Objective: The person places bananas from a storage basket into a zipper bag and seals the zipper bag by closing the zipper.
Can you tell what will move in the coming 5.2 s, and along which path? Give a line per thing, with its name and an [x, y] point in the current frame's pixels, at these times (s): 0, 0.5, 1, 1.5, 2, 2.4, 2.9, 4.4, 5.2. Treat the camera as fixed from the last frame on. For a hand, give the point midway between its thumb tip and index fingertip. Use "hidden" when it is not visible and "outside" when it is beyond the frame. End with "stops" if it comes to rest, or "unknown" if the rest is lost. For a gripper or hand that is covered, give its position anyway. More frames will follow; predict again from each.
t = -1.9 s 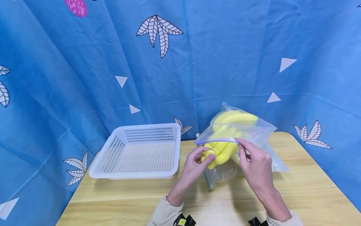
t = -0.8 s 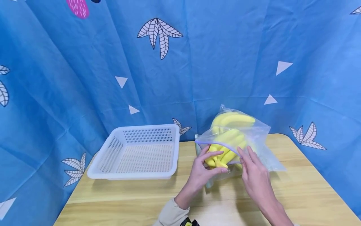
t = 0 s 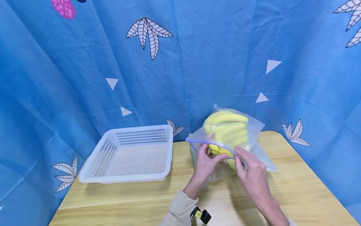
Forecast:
clear bag with purple zipper: [227, 135] [227, 135] [227, 135] [227, 136] [227, 135] [227, 135] [228, 136] [226, 137] [236, 132]
bunch of yellow bananas: [227, 139] [233, 131] [233, 129] [233, 130] [233, 130] [233, 129] [233, 129] [232, 131] [240, 128]
smaller bunch of yellow bananas: [225, 117] [225, 117] [225, 117] [225, 117] [225, 117] [225, 117] [225, 117] [222, 118] [233, 117]
left hand: [218, 144] [221, 139] [220, 138] [216, 138] [217, 138] [218, 149] [235, 169] [215, 151] [218, 129]
right hand: [234, 153] [234, 153] [233, 155] [242, 152] [246, 154] [242, 158] [240, 160] [247, 161] [257, 152]

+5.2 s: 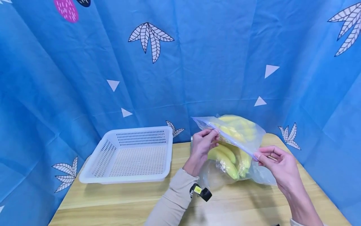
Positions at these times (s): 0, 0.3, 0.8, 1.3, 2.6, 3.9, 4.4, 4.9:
clear bag with purple zipper: [234, 134] [231, 136] [230, 140] [228, 140] [230, 144] [284, 149] [277, 155] hidden
bunch of yellow bananas: [238, 131] [236, 132] [235, 135] [233, 135] [233, 139] [284, 152] [280, 151] [280, 154]
smaller bunch of yellow bananas: [231, 120] [229, 120] [225, 121] [223, 121] [222, 124] hidden [261, 141] [261, 145]
left hand: [217, 132] [213, 137] [205, 145] [202, 153] [187, 142] [261, 131] [263, 179] [242, 175]
right hand: [254, 154] [251, 158] [240, 172] [232, 176] [235, 185] [310, 165] [311, 172] unknown

